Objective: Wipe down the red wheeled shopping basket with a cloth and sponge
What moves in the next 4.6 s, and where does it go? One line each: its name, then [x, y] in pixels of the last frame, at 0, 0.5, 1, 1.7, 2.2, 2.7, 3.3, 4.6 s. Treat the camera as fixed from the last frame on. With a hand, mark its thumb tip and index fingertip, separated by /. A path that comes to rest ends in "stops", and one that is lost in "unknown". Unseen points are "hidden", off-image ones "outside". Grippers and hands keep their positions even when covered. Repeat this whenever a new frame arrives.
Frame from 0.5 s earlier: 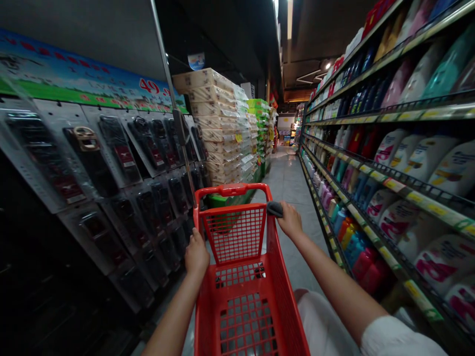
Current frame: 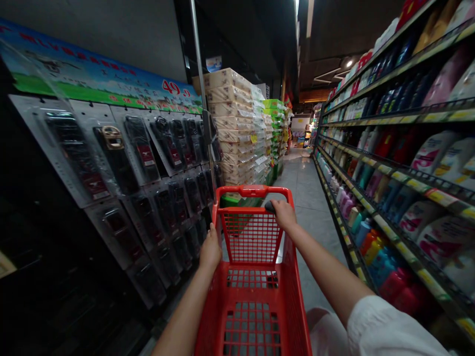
dark gray cloth: [270, 206] [246, 211] [227, 217] [262, 224] [265, 224] [302, 208] [283, 192] [228, 200]
red wheeled shopping basket: [252, 289] [253, 291] [257, 301] [260, 314] [260, 307] [262, 305] [259, 297] [260, 299]
left hand: [217, 242]/[212, 223] [217, 245]/[214, 223] [216, 254]/[215, 232] [213, 261]/[216, 239] [227, 248]/[215, 235] [230, 248]/[216, 233] [230, 247]/[217, 234] [230, 253]/[218, 237]
right hand: [279, 210]/[272, 202] [253, 213]/[244, 207] [233, 219]/[225, 212] [272, 227]/[260, 217] [273, 231]/[263, 217] [310, 216]/[301, 202] [288, 196]/[285, 187] [232, 202]/[220, 200]

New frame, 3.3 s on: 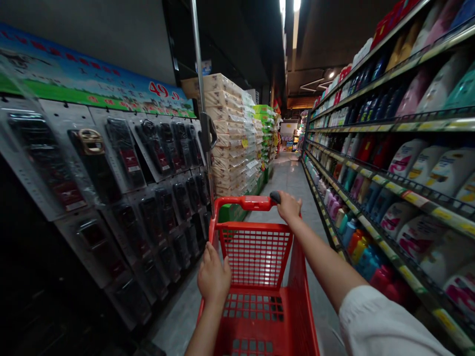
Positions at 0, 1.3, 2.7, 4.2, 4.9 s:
dark gray cloth: [275, 197] [221, 207] [255, 205] [268, 204] [285, 198]
left hand: [222, 256]/[208, 243] [222, 263]/[210, 246] [222, 263]/[211, 246] [212, 267]/[212, 242] [207, 265]/[204, 243]
right hand: [280, 202]/[277, 193] [224, 208]/[212, 207] [254, 213]/[249, 202] [273, 211]/[264, 201] [289, 205]/[281, 194]

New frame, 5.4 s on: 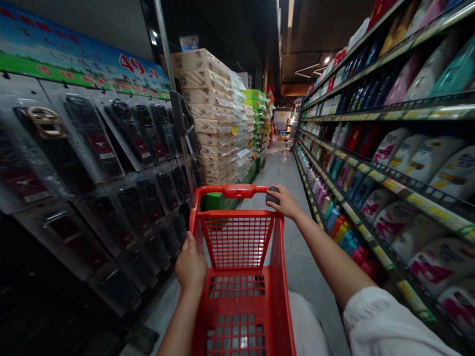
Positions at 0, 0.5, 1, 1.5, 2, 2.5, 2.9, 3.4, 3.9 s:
dark gray cloth: [272, 197] [272, 202] [274, 212] [262, 205] [222, 215] [199, 220] [204, 211] [187, 226] [187, 240]
red wheeled shopping basket: [237, 294] [236, 295] [236, 291] [234, 291] [232, 297] [229, 300] [228, 303] stops
left hand: [193, 253]/[189, 233] [193, 252]/[188, 233] [192, 246]/[188, 231] [192, 257]/[191, 229] [190, 260]/[188, 234] [189, 265]/[189, 237] [188, 265]/[185, 241] [189, 264]/[188, 240] [176, 262]/[180, 249]
right hand: [268, 204]/[266, 192] [270, 207]/[270, 195] [270, 218]/[273, 203] [266, 215]/[261, 200] [221, 224]/[218, 211] [206, 228]/[198, 212] [210, 219]/[202, 202] [193, 232]/[180, 223] [194, 247]/[180, 238]

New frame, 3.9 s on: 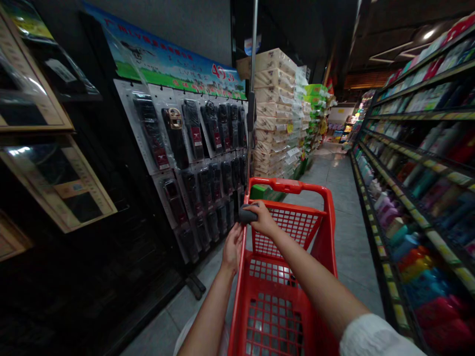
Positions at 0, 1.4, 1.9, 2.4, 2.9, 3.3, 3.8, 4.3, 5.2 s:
dark gray cloth: [247, 216] [264, 200] [273, 201] [247, 150] [245, 126] [248, 113] [252, 194] [253, 203] [324, 212]
red wheeled shopping basket: [278, 280] [278, 276] [276, 277] [274, 270] [272, 267] [273, 271] [274, 276] [275, 276] [280, 280]
left hand: [238, 230]/[239, 221] [244, 229]/[243, 213] [245, 232]/[244, 212] [240, 233]/[242, 214] [239, 234]/[242, 216] [241, 235]/[243, 215] [242, 234]/[242, 214] [244, 233]/[244, 214] [248, 229]/[244, 212]
right hand: [251, 223]/[242, 212] [260, 209]/[260, 198] [275, 203]/[272, 196] [245, 155]/[253, 140] [243, 128]/[252, 111] [242, 122]/[245, 101] [255, 204]/[246, 191] [253, 211]/[250, 196] [329, 219]/[319, 206]

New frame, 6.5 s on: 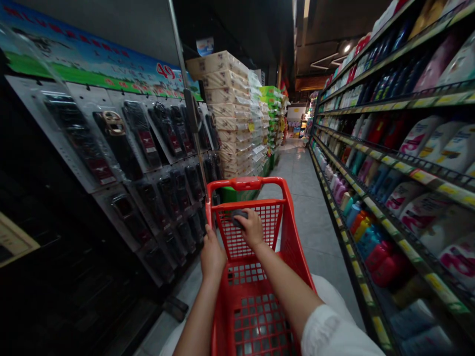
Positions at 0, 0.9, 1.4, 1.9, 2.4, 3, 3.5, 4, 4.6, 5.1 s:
dark gray cloth: [239, 218] [261, 218] [221, 232] [222, 237] [225, 259] [224, 262] [224, 266] [228, 288] [227, 281] [230, 288]
left hand: [213, 244]/[207, 226] [214, 243]/[207, 225] [210, 235]/[209, 223] [212, 235]/[209, 223] unknown
right hand: [245, 226]/[235, 219] [260, 224]/[265, 211] [218, 235]/[221, 224] [219, 243]/[219, 229] [222, 257]/[220, 249] [222, 256]/[219, 253] [225, 273]/[222, 264] [228, 297]/[224, 286] [230, 291]/[223, 280] [228, 283]/[225, 274]

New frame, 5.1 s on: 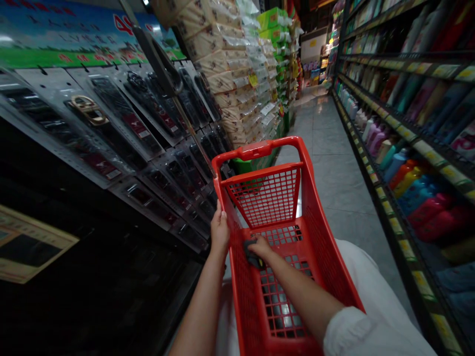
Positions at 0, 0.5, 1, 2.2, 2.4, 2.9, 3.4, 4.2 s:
dark gray cloth: [252, 253] [241, 234] [240, 251] [232, 234] [235, 260] [238, 234] [239, 235] [250, 260]
red wheeled shopping basket: [276, 247] [277, 248] [276, 250] [279, 257] [280, 259] [276, 255] stops
left hand: [225, 210]/[222, 199] [225, 208]/[219, 199] [222, 212]/[215, 205] [199, 221]/[224, 203] [198, 222]/[223, 204] [213, 210]/[223, 201] unknown
right hand: [250, 249]/[246, 241] [236, 237]/[236, 223] [235, 249]/[234, 233] [226, 246]/[225, 235] [228, 272]/[226, 260] [237, 237]/[236, 226] [239, 238]/[235, 221] [245, 250]/[244, 242]

